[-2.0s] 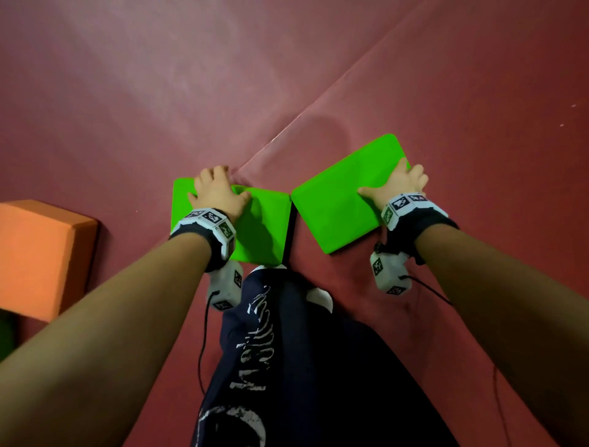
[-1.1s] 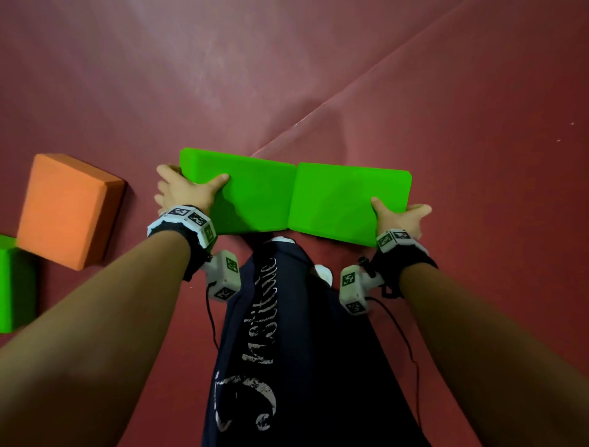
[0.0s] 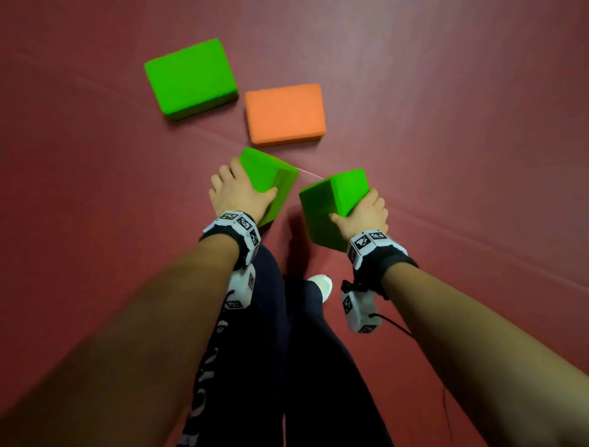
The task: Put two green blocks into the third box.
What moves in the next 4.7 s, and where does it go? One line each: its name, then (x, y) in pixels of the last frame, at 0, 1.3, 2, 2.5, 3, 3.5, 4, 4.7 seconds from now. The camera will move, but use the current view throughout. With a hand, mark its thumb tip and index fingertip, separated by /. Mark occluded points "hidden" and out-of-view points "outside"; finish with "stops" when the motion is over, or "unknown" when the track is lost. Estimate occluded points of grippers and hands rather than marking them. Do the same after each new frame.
green foam block: (267, 182) outside outside outside outside outside outside outside
green foam block: (333, 206) outside outside outside outside outside outside outside
left hand: (276, 189)/(235, 161) outside outside outside outside outside outside outside
right hand: (331, 215)/(372, 194) outside outside outside outside outside outside outside

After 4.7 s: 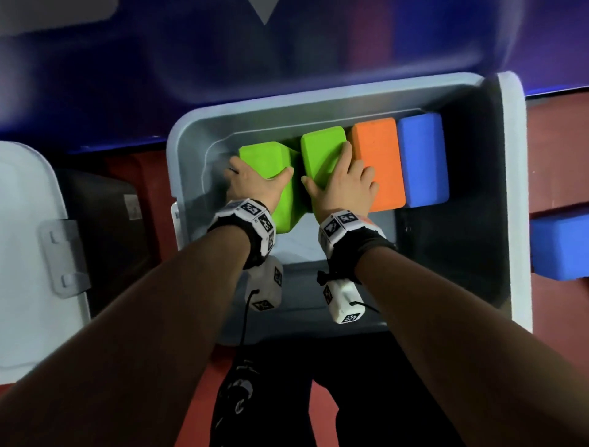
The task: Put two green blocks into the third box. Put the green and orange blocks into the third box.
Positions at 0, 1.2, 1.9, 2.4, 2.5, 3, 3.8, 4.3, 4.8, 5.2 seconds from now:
green foam block: (271, 180) (290, 174) (294, 165) (291, 179) (291, 179) (291, 179) hidden hidden hidden hidden
green foam block: (324, 159) (332, 166) (332, 174) (332, 174) (332, 174) (332, 174) hidden hidden hidden hidden
left hand: (291, 167)/(244, 165) (300, 175)/(286, 159) (331, 200)/(297, 178) (506, 358)/(501, 312) (528, 408)/(523, 361) outside outside outside outside outside
right hand: (305, 174)/(351, 141) (349, 202)/(357, 163) (388, 281)/(396, 224) (468, 412)/(484, 384) outside/(494, 430) outside outside outside outside outside

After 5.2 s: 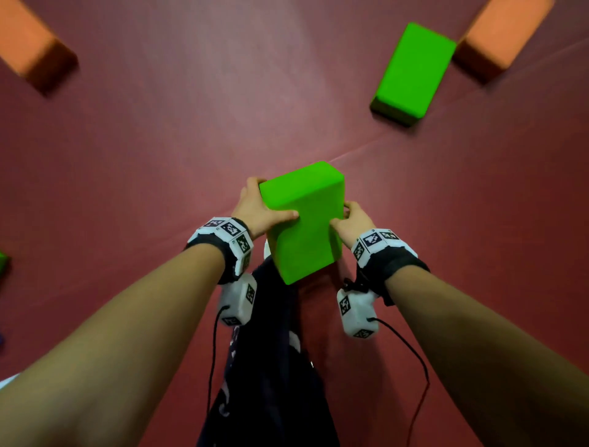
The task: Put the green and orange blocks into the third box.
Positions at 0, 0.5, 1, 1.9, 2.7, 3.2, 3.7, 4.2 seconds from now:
green foam block: (305, 221) (370, 75) outside outside outside outside (377, 5) (317, 223)
orange foam block: (502, 32) (502, 32) (502, 32) (494, 32) (509, 15) outside outside (345, 160)
left hand: (299, 215)/(265, 187) (410, 20)/(351, 31) outside outside outside outside outside (348, 213)/(320, 253)
right hand: (332, 222)/(339, 207) (466, 91)/(467, 95) outside (529, 15)/outside outside outside outside (357, 158)/(344, 119)

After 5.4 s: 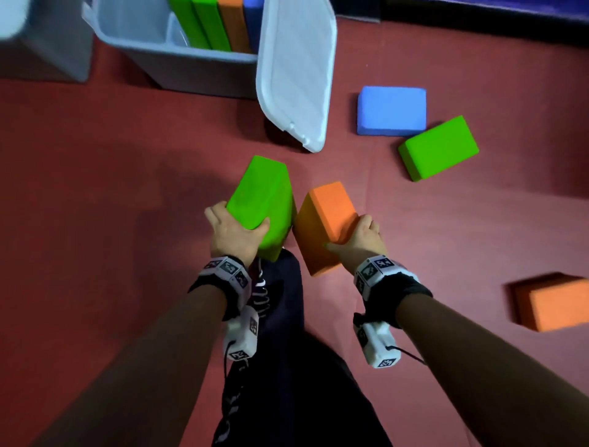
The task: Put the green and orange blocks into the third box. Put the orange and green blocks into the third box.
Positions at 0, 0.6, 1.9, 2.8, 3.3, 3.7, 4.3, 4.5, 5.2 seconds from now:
green foam block: (263, 203) outside outside outside stops
orange foam block: (326, 226) (189, 26) outside (168, 3) (156, 13) (159, 31) (166, 44) (167, 44) (152, 13)
left hand: (269, 218)/(230, 206) (111, 6)/(59, 3) outside outside outside outside/(155, 9) outside/(154, 4) outside/(152, 1) (154, 9)/(153, 17)
right hand: (325, 245)/(359, 226) (177, 30)/(223, 21) outside (146, 6)/(181, 11) (131, 21)/(162, 23) (141, 33)/(178, 30) (153, 45)/(177, 43) (153, 44)/(176, 43) (169, 32)/(192, 40)

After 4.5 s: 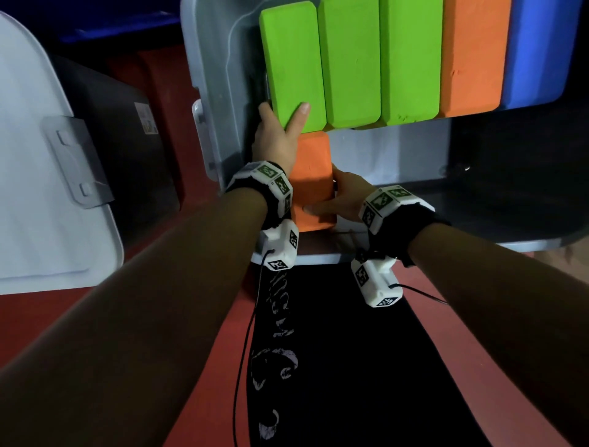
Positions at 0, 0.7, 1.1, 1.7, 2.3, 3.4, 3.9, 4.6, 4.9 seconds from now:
orange foam block: (311, 180) (307, 174) (333, 171) stops
left hand: (302, 103)/(269, 106) (329, 188)/(313, 182) (516, 335)/(495, 309) outside outside outside outside outside outside
right hand: (306, 209)/(320, 166) (377, 239)/(396, 214) (487, 379)/(492, 356) outside outside outside outside outside outside

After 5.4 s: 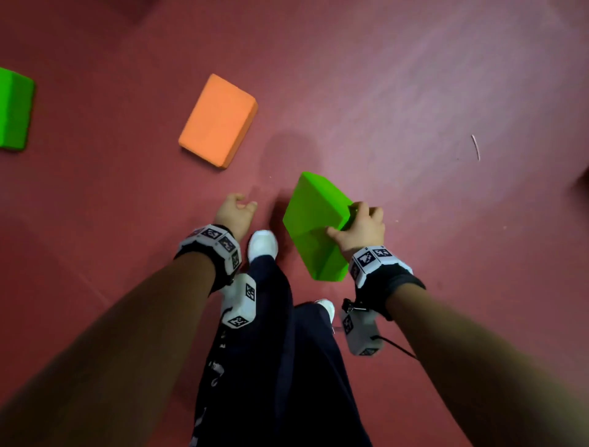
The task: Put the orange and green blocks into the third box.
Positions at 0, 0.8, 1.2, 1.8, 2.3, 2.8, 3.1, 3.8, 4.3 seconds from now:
green foam block: (318, 226) (292, 94) (273, 89) (307, 110) (216, 107) (70, 195) outside outside outside
orange foam block: (218, 121) (217, 122) (223, 133) (226, 127) (71, 141) outside outside outside outside
left hand: (254, 204)/(244, 200) (204, 132)/(194, 144) (209, 141)/(210, 152) (205, 105)/(204, 141) (26, 113)/(29, 159) outside outside outside outside
right hand: (326, 228)/(353, 211) (265, 60)/(271, 34) (230, 51)/(227, 27) (244, 63)/(242, 42) (81, 65)/(76, 40) outside outside outside outside

